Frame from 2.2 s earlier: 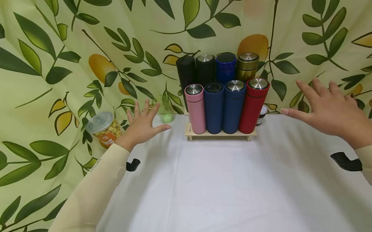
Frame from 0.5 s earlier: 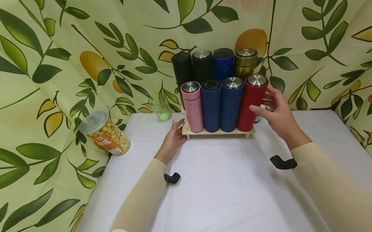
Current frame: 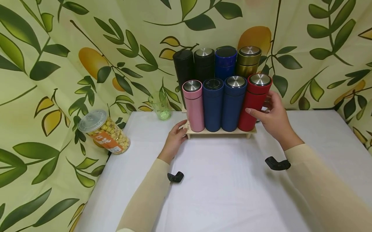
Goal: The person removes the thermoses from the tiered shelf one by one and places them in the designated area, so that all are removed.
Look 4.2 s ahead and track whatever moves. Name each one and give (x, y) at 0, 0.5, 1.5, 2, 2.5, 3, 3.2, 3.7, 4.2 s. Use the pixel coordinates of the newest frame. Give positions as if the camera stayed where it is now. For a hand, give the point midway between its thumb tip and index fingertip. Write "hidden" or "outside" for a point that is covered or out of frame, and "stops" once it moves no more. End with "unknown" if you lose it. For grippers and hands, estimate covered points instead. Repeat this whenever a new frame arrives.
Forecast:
red thermos: (253, 104) (255, 105) (290, 106) (291, 101) (291, 97) stops
right hand: (258, 97) (260, 98) (297, 99) (297, 95) (298, 90) (297, 91) (296, 92) (299, 92) (316, 83)

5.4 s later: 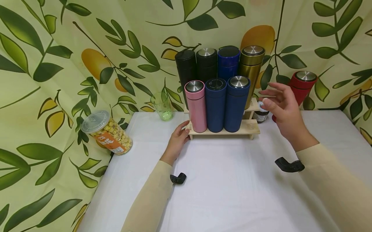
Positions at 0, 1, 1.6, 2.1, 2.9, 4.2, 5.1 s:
navy thermos with silver lid: (236, 105) (236, 104) (236, 105) (244, 106) (280, 107) (325, 100) (316, 98)
right hand: (270, 91) (242, 100) (240, 102) (248, 103) (286, 103) (336, 94) (326, 93)

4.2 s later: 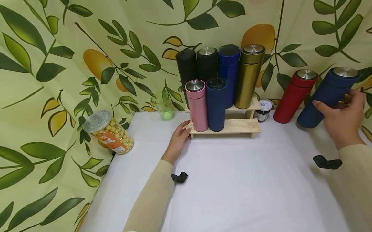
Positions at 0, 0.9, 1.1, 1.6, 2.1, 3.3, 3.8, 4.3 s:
navy thermos with silver lid: (325, 98) (313, 94) (314, 96) stops
right hand: (337, 93) (327, 91) (327, 92) (327, 93) (340, 93) (270, 99) (238, 107) (224, 104)

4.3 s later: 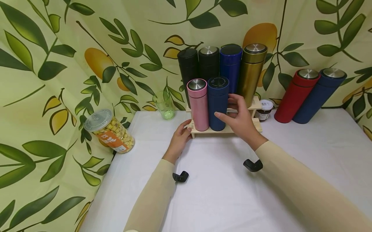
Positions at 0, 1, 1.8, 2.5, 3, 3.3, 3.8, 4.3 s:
navy thermos with dark lid: (218, 104) (220, 106) (243, 109) (279, 108) (302, 110) (318, 110) (339, 110) (340, 106)
right hand: (226, 103) (224, 104) (247, 105) (286, 105) (310, 106) (327, 107) (354, 109) (353, 107)

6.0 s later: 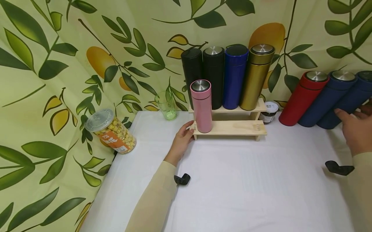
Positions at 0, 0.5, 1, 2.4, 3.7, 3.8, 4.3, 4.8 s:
right hand: (361, 104) (356, 106) (322, 106) (238, 116) (207, 107) (206, 106) (206, 107) (211, 108)

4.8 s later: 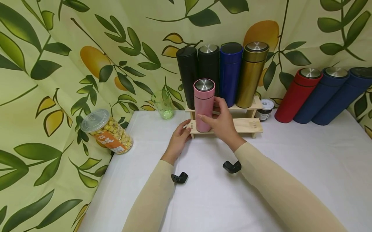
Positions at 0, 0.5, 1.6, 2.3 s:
pink thermos: (204, 106) (216, 110) (289, 110) (336, 110)
right hand: (207, 106) (219, 111) (293, 111) (345, 110)

